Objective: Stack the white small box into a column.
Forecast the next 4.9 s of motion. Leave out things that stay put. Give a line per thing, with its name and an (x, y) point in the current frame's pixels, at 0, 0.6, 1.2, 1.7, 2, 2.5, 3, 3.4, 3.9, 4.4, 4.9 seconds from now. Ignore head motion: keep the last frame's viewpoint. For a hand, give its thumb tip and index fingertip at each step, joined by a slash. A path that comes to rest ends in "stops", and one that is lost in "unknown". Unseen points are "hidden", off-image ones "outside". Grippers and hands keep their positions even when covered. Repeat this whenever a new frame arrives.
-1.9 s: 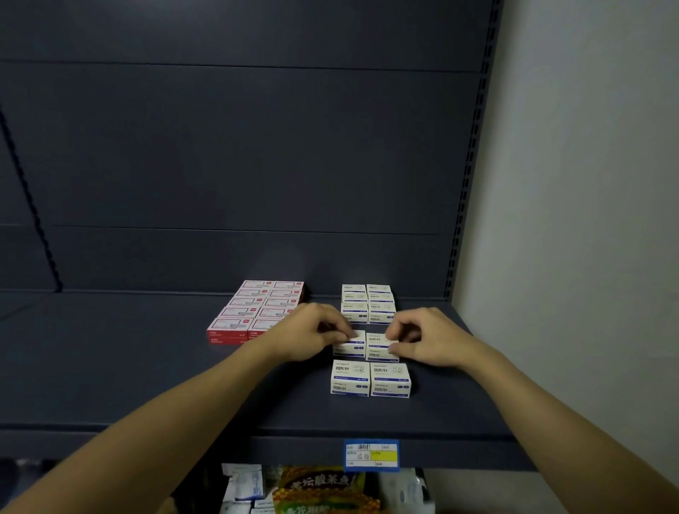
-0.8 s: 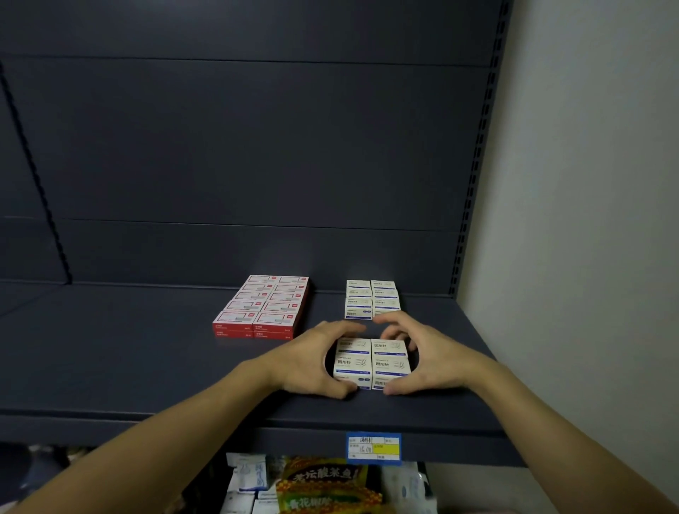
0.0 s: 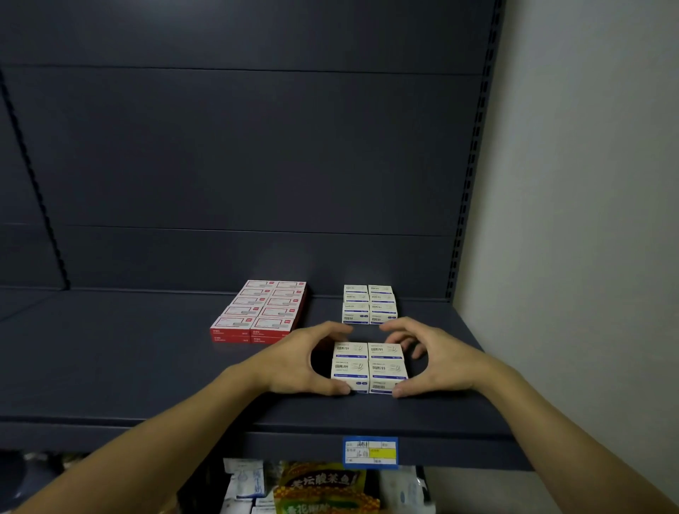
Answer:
small white box: (355, 311) (355, 311) (355, 311) (355, 311) (355, 309) (352, 323) (351, 334) stops
small white box: (383, 311) (383, 311) (383, 311) (383, 311) (382, 310) (380, 325) (382, 334) stops
left hand: (350, 392)/(353, 329) (319, 361)/(327, 321) (333, 365)/(338, 321) (342, 303)/(347, 295) (349, 298)/(350, 299) (352, 314)/(357, 307) (351, 329)/(358, 327) (352, 331)/(359, 323) (347, 321)/(354, 320) (332, 294)/(350, 288) (345, 294)/(355, 292)
right hand: (392, 394)/(380, 327) (415, 361)/(405, 332) (408, 369)/(398, 334) (399, 318)/(400, 307) (382, 307)/(391, 305) (377, 324)/(381, 316) (378, 334)/(377, 331) (376, 336)/(377, 332) (378, 325)/(380, 322) (396, 301)/(403, 296) (388, 298)/(390, 298)

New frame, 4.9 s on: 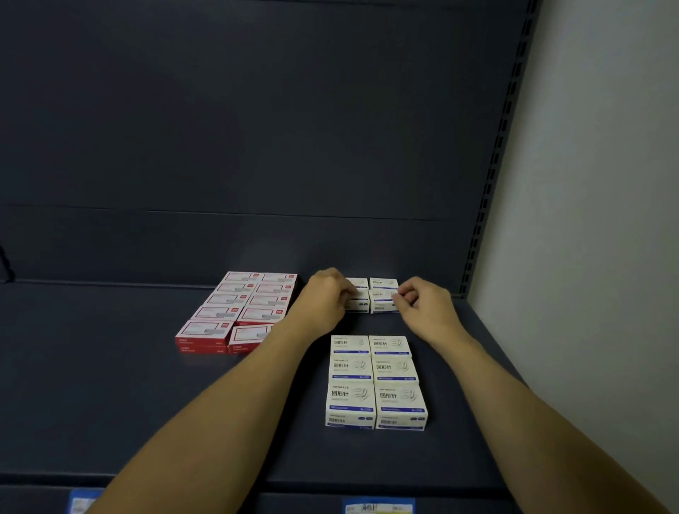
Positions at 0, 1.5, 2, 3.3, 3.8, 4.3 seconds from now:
small white box: (358, 299) (352, 325) stops
small white box: (384, 300) (386, 324) stops
small white box: (358, 283) (358, 283) (358, 283) (358, 283) (352, 290) (350, 307)
small white box: (383, 283) (383, 283) (383, 283) (383, 283) (380, 292) (380, 307)
left hand: (344, 292)/(355, 289) (350, 317)/(359, 313) (345, 318)/(358, 319) (331, 277)/(343, 276) (343, 282)/(338, 278) (345, 301)/(343, 300)
right hand: (394, 296)/(398, 296) (385, 322)/(384, 319) (382, 325)/(383, 322) (410, 285)/(409, 286) (381, 285)/(389, 281) (381, 307)/(383, 303)

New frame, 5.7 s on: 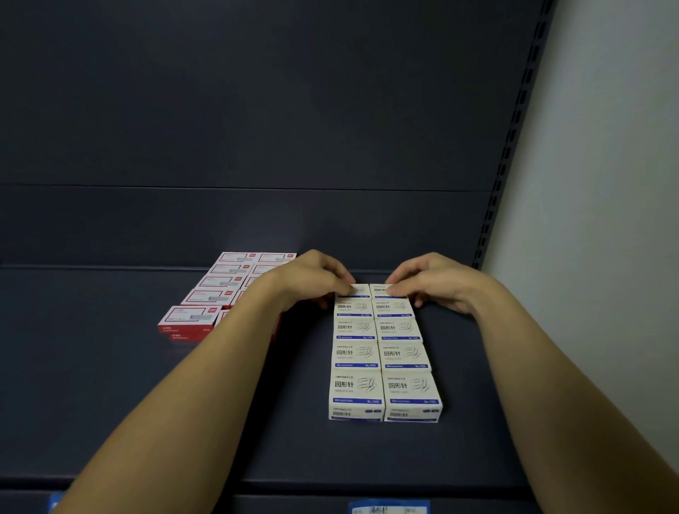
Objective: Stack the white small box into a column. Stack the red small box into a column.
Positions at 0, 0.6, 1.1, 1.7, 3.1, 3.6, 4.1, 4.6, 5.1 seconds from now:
bunch of small red boxes: (202, 321) (202, 321) (202, 321) (202, 321) (230, 321) (229, 321) (232, 319) (205, 347) (182, 377)
left hand: (350, 290)/(353, 288) (335, 277)/(343, 266) (302, 258)/(310, 250) (178, 291)/(205, 277) (183, 325)/(187, 306) (185, 327)/(174, 306) (184, 334)/(174, 306) (144, 368)/(142, 327) (102, 409)/(108, 364)
right hand: (387, 294)/(386, 290) (407, 275)/(405, 274) (445, 271)/(439, 257) (355, 304)/(349, 288) (243, 329)/(266, 311) (244, 338)/(263, 318) (250, 334)/(273, 314) (215, 371)/(248, 340) (182, 422)/(229, 362)

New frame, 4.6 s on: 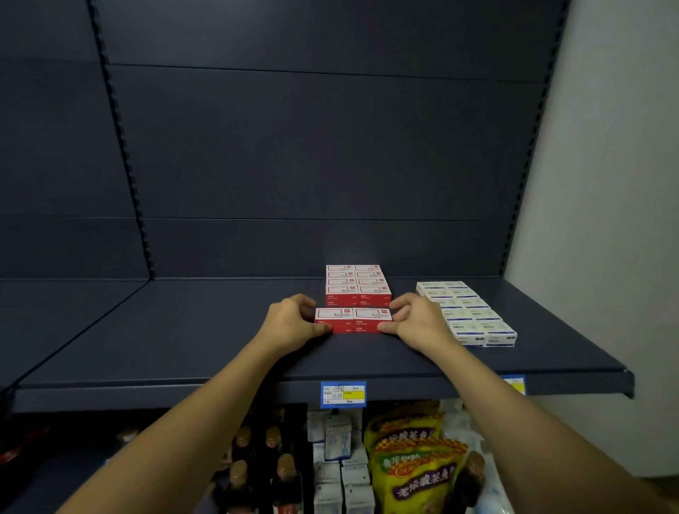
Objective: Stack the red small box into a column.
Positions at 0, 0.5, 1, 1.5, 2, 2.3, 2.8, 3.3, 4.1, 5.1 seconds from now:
bunch of small red boxes: (353, 319) (350, 334) (350, 335) (350, 340) stops
bunch of small red boxes: (358, 294) (358, 294) (358, 294) (358, 294) (358, 294) (358, 294) (358, 294) (357, 295) (353, 299) (345, 318)
left hand: (330, 327)/(316, 306) (325, 345)/(312, 324) (337, 346)/(334, 330) (335, 351)/(334, 335) (336, 352)/(332, 337) (335, 353)/(331, 337) (314, 284)/(312, 301) (334, 287)/(322, 293) (328, 297)/(317, 299) (314, 321)/(303, 320)
right hand: (377, 326)/(390, 309) (376, 348)/(387, 319) (374, 352)/(372, 331) (372, 358)/(371, 338) (371, 358)/(368, 339) (368, 358)/(365, 338) (382, 296)/(388, 307) (387, 291)/(392, 298) (381, 295)/(386, 300) (375, 318)/(382, 319)

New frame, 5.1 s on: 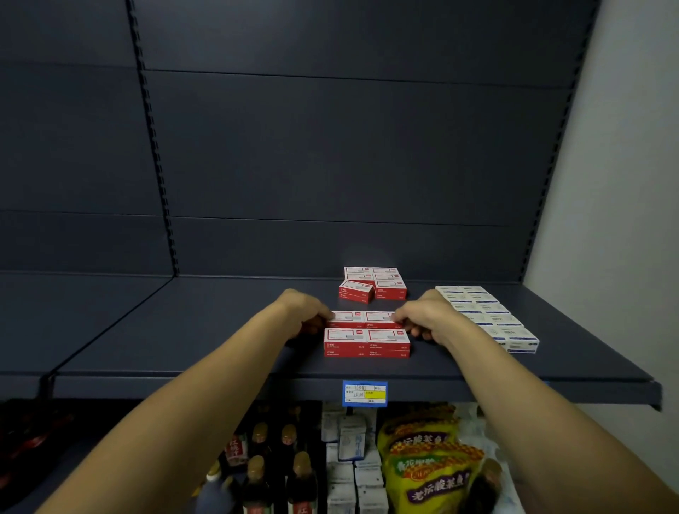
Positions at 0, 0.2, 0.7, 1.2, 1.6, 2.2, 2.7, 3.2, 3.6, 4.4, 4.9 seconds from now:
left hand: (335, 320)/(324, 319) (336, 323)/(325, 322) (335, 323)/(323, 323) (343, 335)/(329, 298) (352, 357)/(354, 305) (354, 356)/(356, 310) (339, 291)/(328, 286) (357, 295)/(338, 297) (362, 290)/(341, 295) (344, 282)/(344, 291) (340, 292)/(332, 298)
right hand: (395, 320)/(402, 321) (395, 322)/(402, 323) (396, 325)/(403, 328) (387, 339)/(393, 301) (385, 361)/(377, 305) (384, 359)/(377, 307) (394, 305)/(401, 290) (409, 295)/(413, 282) (407, 292)/(409, 281) (406, 288)/(405, 282) (407, 292)/(399, 294)

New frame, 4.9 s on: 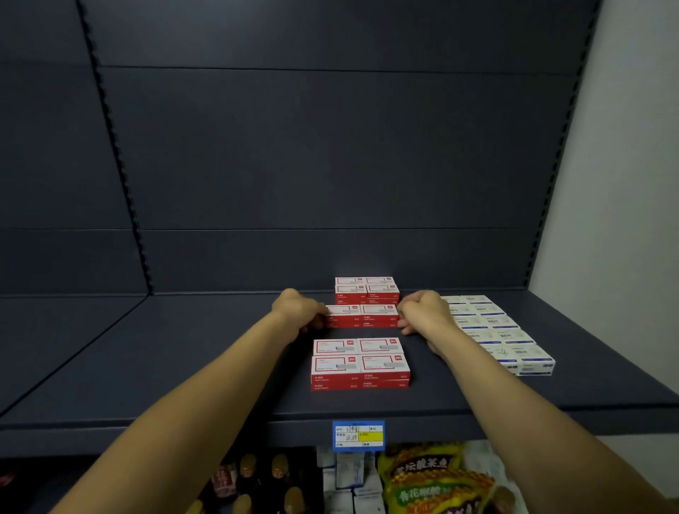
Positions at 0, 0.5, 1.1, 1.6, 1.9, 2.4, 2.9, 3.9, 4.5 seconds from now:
bunch of small red boxes: (362, 315) (358, 325) (356, 330) stops
left hand: (329, 309)/(320, 316) (322, 324)/(308, 325) (320, 334)/(308, 333) (346, 346)/(325, 307) (335, 396)/(339, 306) (335, 392)/(341, 308) (297, 280)/(313, 288) (343, 299)/(335, 293) (342, 293)/(336, 290)
right hand: (405, 307)/(395, 309) (404, 318)/(401, 320) (404, 327)/(401, 329) (377, 341)/(386, 300) (381, 398)/(368, 303) (382, 396)/(365, 304) (420, 280)/(407, 297) (393, 286)/(395, 285) (393, 283)/(397, 285)

